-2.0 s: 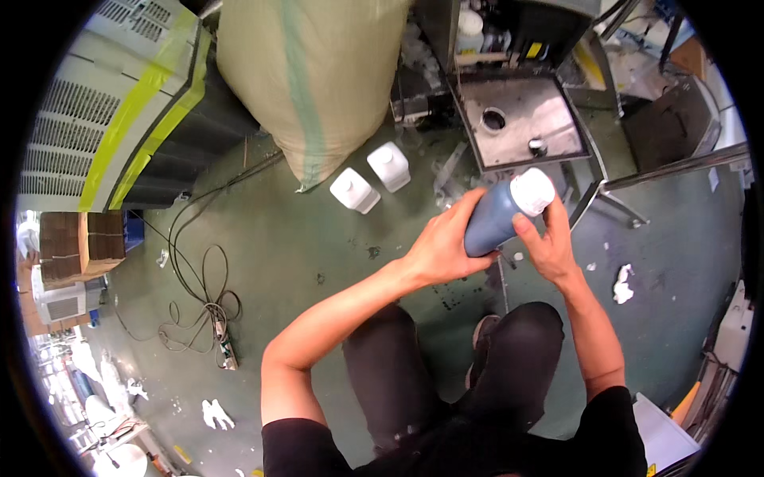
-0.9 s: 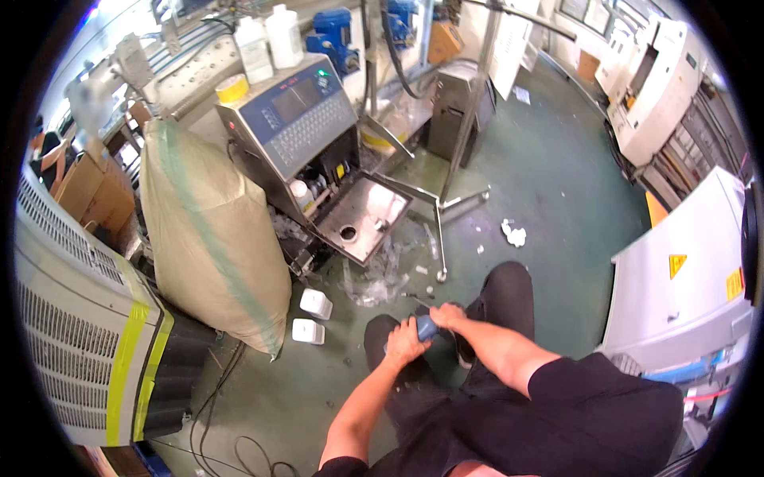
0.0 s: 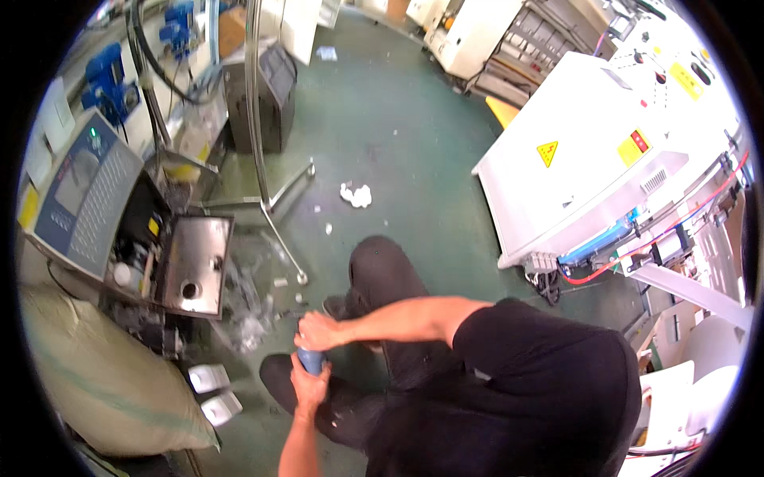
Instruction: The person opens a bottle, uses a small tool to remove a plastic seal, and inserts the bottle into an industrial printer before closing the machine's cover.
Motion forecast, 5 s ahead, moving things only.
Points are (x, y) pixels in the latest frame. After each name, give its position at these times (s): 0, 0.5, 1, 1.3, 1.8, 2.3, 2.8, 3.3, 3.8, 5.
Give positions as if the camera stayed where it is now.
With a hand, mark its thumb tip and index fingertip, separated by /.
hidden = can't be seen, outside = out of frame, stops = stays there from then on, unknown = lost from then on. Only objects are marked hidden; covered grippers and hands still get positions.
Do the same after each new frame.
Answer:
blue ink bottle: (310, 359) (311, 372) (307, 349) (303, 357) (303, 376) (258, 360) (245, 333) (248, 366) (251, 377) (261, 393)
white bottle cap: hidden (299, 347) (298, 321) (292, 335) (269, 338) (241, 342) (232, 315) (225, 378) (234, 396) (249, 416)
left hand: (329, 360)/(302, 346) (330, 371)/(305, 351) (324, 345)/(290, 340) (322, 353)/(290, 348) (315, 369)/(294, 346) (274, 354)/(242, 343) (239, 350)/(203, 316) (250, 394)/(211, 355) (246, 389)/(216, 390) (266, 405)/(227, 420)
right hand: (298, 335)/(312, 332) (297, 355)/(301, 346) (283, 333)/(307, 322) (280, 340)/(297, 332) (279, 357)/(285, 346) (263, 374)/(240, 333) (247, 358)/(229, 313) (263, 401)/(217, 364) (265, 403)/(220, 376) (268, 413)/(231, 389)

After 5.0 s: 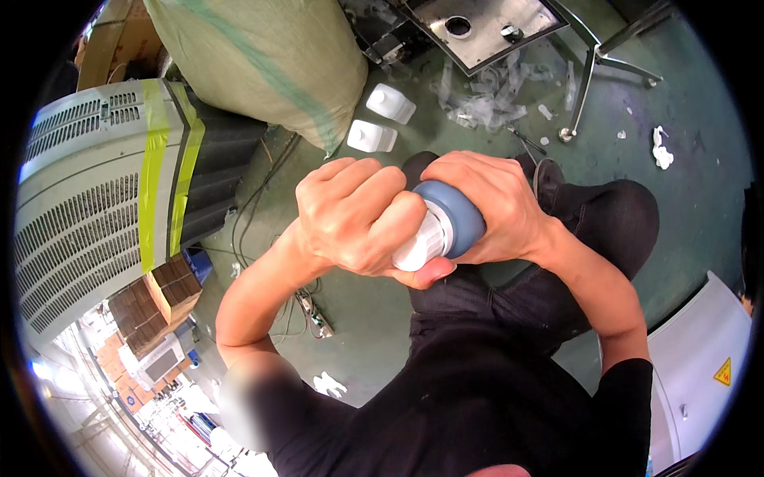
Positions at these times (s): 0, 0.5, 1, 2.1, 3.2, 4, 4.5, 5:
blue ink bottle: (455, 217) (448, 239) (447, 221) (462, 234) (445, 149) (459, 167) (462, 163) (464, 162)
white bottle cap: (418, 240) (415, 258) (423, 258) (453, 285) (444, 142) (464, 163) (467, 158) (468, 156)
small black utility knife: (529, 141) (529, 141) (529, 141) (529, 141) (529, 141) (506, 141) (472, 172) (471, 174)
left hand: (455, 254)/(383, 213) (446, 269)/(392, 229) (468, 286)/(399, 211) (487, 297)/(431, 251) (457, 165)/(442, 126) (466, 179)/(457, 153) stops
right hand: (431, 235)/(429, 179) (428, 268)/(418, 209) (422, 218)/(430, 171) (426, 239)/(445, 186) (535, 140)/(529, 131) (521, 141)/(519, 133) (500, 165)/(485, 161) (504, 168)/(486, 161)

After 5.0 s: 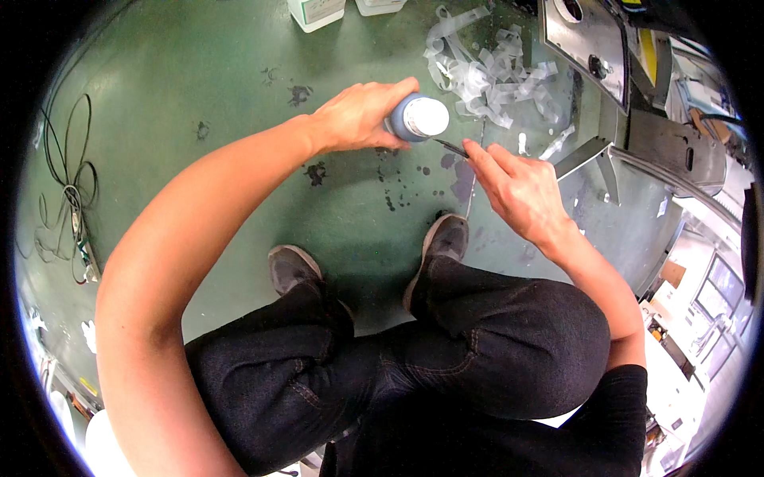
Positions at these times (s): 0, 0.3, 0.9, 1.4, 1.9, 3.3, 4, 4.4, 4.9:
small black utility knife: (456, 150) (451, 150) (446, 146) (442, 147) (441, 145) (453, 143) (451, 143) (463, 131) (449, 148)
left hand: (404, 145)/(409, 101) (405, 144)/(406, 100) (402, 147)/(410, 98) (395, 141)/(447, 114) (396, 140)/(447, 112) (405, 141)/(454, 109) (396, 141)/(444, 113) (401, 138)/(453, 104) (399, 148)/(450, 116)
right hand: (482, 175)/(469, 146) (487, 178)/(475, 156) (484, 168)/(477, 155) (481, 168)/(482, 159) (479, 162)/(481, 153) (490, 150)/(490, 140) (493, 146)/(493, 135) (495, 137)/(494, 126) (479, 154)/(481, 144)

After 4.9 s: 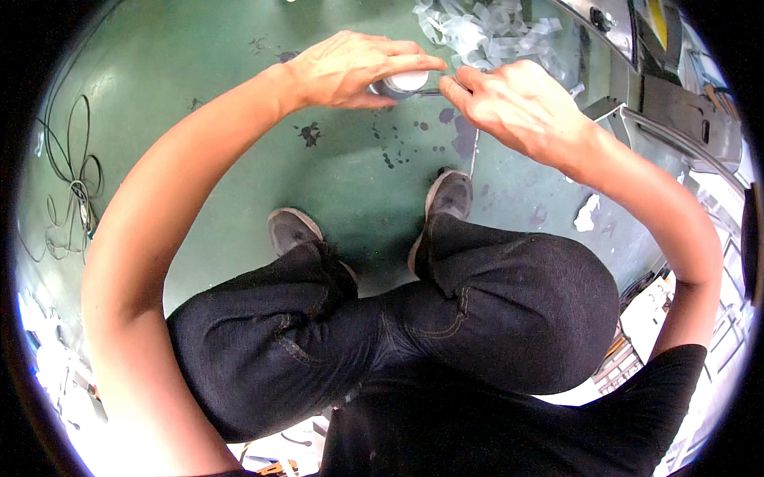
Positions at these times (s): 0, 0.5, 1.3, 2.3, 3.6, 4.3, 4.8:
blue ink bottle: (395, 85) (396, 86) (399, 84) (396, 80) (430, 121) (462, 182) (515, 197)
white bottle cap: (408, 78) (409, 82) (412, 75) (409, 72) (437, 114) (447, 169) (536, 200)
small black utility knife: (432, 92) (440, 92) (443, 87) (445, 82) (462, 86) stops
left hand: (389, 101)/(439, 65) (385, 100)/(434, 70) (391, 97)/(438, 59) (386, 93)/(428, 55) (431, 139)/(433, 94) (460, 160)/(452, 125) (511, 274)/(576, 185)
right hand: (470, 100)/(471, 89) (483, 99)/(476, 83) (485, 94)/(477, 77) (489, 86)/(476, 73) (390, 158)/(408, 73) (435, 230)/(422, 133) (502, 292)/(443, 181)

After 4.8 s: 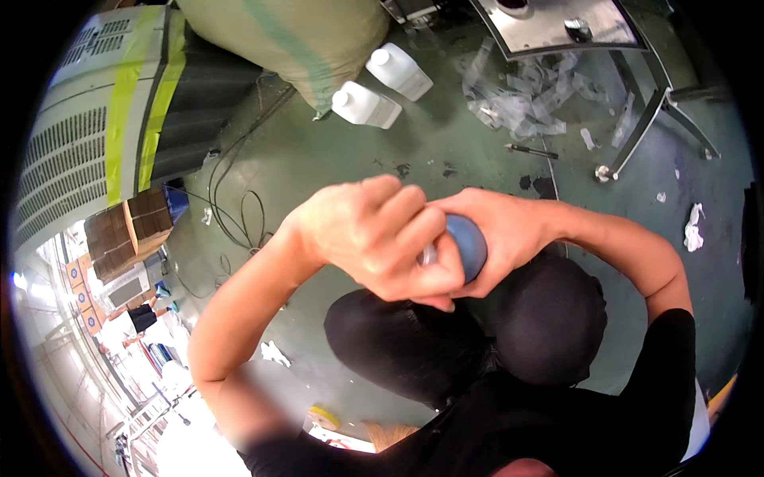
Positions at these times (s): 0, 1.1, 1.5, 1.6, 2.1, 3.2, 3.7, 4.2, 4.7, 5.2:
blue ink bottle: (463, 248) (427, 249) (413, 254) (406, 236) (439, 141) (449, 175) (453, 185) stops
white bottle cap: (427, 250) (346, 281) (351, 263) (341, 238) (428, 119) (406, 180) (404, 184) (412, 186) (368, 159) (408, 177)
left hand: (449, 284)/(419, 243) (389, 268)/(363, 248) (365, 240)/(343, 257) (357, 211)/(329, 238) (455, 139)/(422, 88) (422, 212)/(417, 144) (437, 221)/(422, 167) (433, 222)/(418, 154) (392, 173)/(357, 133) (416, 206)/(397, 131)
right hand: (459, 296)/(421, 249) (400, 298)/(382, 250) (392, 294)/(379, 242) (382, 279)/(366, 218) (422, 170)/(425, 99) (421, 205)/(426, 144) (422, 212)/(425, 153) (425, 214)/(430, 156) stops

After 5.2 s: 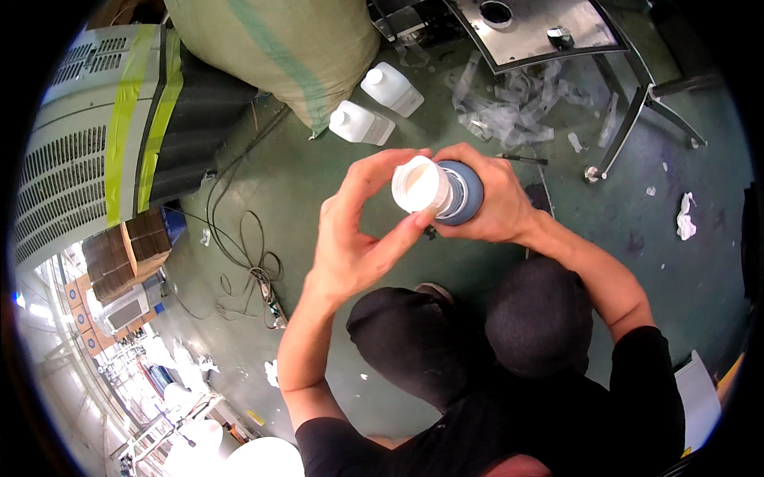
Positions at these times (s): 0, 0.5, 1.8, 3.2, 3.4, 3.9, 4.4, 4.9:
blue ink bottle: (457, 193) (444, 201) (448, 222) (497, 172) (499, 170) (499, 171) (505, 168) (511, 164)
white bottle cap: (420, 187) (412, 215) (426, 237) (432, 175) stops
left hand: (425, 214)/(406, 145) (413, 248)/(416, 179) (397, 262)/(430, 209) (440, 183)/(429, 165) (445, 183)/(427, 160) (505, 192)/(487, 148) stops
right hand: (432, 222)/(435, 164) (436, 223)/(434, 170) (444, 244)/(429, 193) (504, 191)/(501, 148) (536, 166)/(534, 145) (539, 171)/(543, 169) (551, 165)/(547, 161) (539, 168)/(530, 157)

